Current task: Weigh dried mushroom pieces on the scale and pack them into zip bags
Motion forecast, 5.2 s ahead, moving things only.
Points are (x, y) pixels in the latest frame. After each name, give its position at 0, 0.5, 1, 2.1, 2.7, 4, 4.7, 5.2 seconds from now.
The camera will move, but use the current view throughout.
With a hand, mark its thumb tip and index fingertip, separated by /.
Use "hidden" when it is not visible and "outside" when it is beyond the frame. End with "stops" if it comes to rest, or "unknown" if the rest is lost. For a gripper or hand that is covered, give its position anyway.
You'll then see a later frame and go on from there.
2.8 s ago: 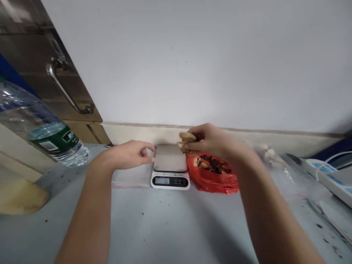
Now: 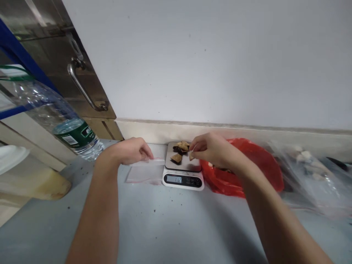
first handful of dried mushroom pieces: (179, 153) (179, 153) (179, 153) (179, 153) (179, 153) (185, 152) (186, 156) (187, 161)
clear zip bag: (146, 169) (146, 168) (148, 161) (146, 160) (149, 157) hidden (162, 154) (187, 153)
small tan dried mushroom piece: (191, 155) (201, 147) (198, 149) hidden hidden hidden hidden hidden
left hand: (145, 162)/(150, 162) (133, 163)/(148, 160) (142, 151)/(147, 155) (151, 151)/(153, 146) (160, 148)/(157, 143) unknown
right hand: (195, 156)/(189, 156) (206, 146)/(200, 144) (201, 148)/(195, 146) (209, 153)/(205, 157) (170, 147)/(175, 161) (186, 153)/(181, 156) (189, 146)/(181, 142) (187, 139)/(193, 133)

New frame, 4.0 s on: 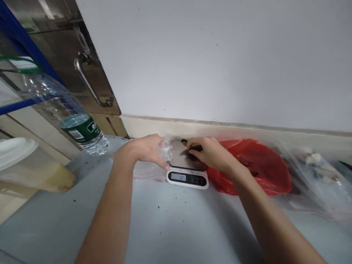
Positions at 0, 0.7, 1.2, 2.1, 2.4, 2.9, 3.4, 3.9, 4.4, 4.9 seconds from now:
first handful of dried mushroom pieces: (190, 150) (193, 154) (195, 159) (195, 160) (194, 163) (190, 161) (197, 162) (199, 166) (191, 160) (170, 145)
clear zip bag: hidden (170, 151) (195, 150) (197, 150) (196, 152) (195, 150) (196, 154) (198, 158) (192, 152) (176, 138)
right hand: (192, 151)/(186, 154) (198, 143)/(189, 140) (196, 136)/(202, 131) (199, 133)/(201, 139) (201, 131)/(200, 142) (202, 138)/(209, 147) (198, 144)/(212, 149) (193, 143)/(207, 151) (202, 140)/(211, 147) (225, 137)/(219, 127)

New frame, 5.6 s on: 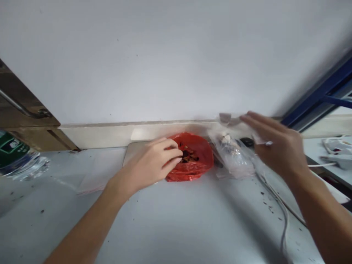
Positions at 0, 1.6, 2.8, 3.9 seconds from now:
clear zip bag: (242, 128) (231, 147) stops
second handful of dried mushroom pieces: hidden hidden (186, 152) (141, 155)
left hand: (176, 155)/(181, 159) (158, 164)/(163, 171) unknown
right hand: (249, 134)/(232, 120) (184, 162)/(178, 155) (187, 157)/(184, 159) (145, 151)/(138, 148)

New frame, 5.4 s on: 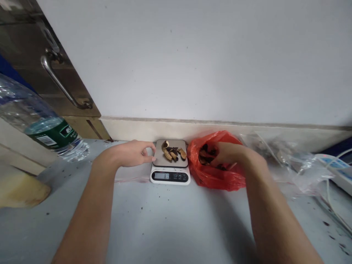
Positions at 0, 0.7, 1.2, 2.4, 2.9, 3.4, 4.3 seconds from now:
clear zip bag: (133, 174) (133, 174) (133, 174) (143, 152) (152, 148) (152, 148) (145, 159)
left hand: (156, 161)/(154, 157) (161, 160)/(157, 155) (158, 160)/(157, 153) (150, 138)/(145, 133) (167, 172)/(168, 124) (163, 171)/(163, 130) (156, 173)/(157, 150)
right hand: (213, 164)/(211, 157) (215, 163)/(213, 160) (206, 151)/(202, 150) (154, 149)/(155, 150) (165, 152)/(160, 141) (167, 146)/(172, 135) (172, 156)/(171, 161)

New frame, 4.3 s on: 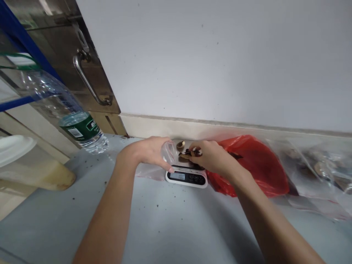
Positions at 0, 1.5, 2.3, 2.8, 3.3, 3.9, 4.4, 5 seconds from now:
second handful of dried mushroom pieces: (188, 152) (189, 152) (182, 150) (177, 149) (188, 157) (193, 162) (189, 154) (193, 153)
clear zip bag: (164, 156) (158, 155) (156, 152) (173, 150) (191, 146) (197, 152) (193, 145) (196, 148)
left hand: (174, 171)/(174, 149) (174, 165)/(170, 143) (171, 158)/(166, 134) (185, 163)/(187, 138) (187, 132)/(185, 130) (197, 133)/(194, 144) (179, 128)/(174, 136) (196, 135)/(188, 146)
right hand: (190, 156)/(188, 161) (191, 157)/(183, 158) (187, 149)/(175, 150) (195, 143)/(183, 144) (199, 136)/(207, 134) (196, 134)/(199, 144) (213, 134)/(219, 142) (194, 135)/(198, 144)

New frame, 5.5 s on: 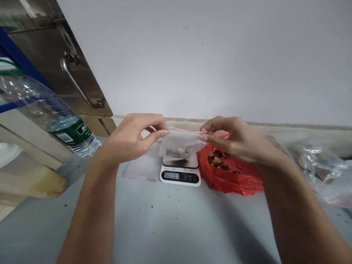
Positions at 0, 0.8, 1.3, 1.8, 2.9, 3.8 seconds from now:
second handful of dried mushroom pieces: (178, 153) (263, 162) (312, 168) hidden hidden hidden
clear zip bag: (180, 145) (237, 137) (307, 162) (331, 181) (331, 181) hidden
third handful of dried mushroom pieces: hidden hidden hidden hidden (208, 150) (237, 145)
left hand: (167, 131)/(164, 139) (231, 115)/(249, 127) (252, 164)/(250, 170) (217, 156)/(216, 163) (195, 155)/(198, 157) (175, 154)/(179, 149)
right hand: (198, 135)/(203, 142) (226, 137)/(218, 145) (312, 174)/(294, 147) (267, 139)/(257, 148) (205, 157)/(202, 149) (223, 148)/(213, 149)

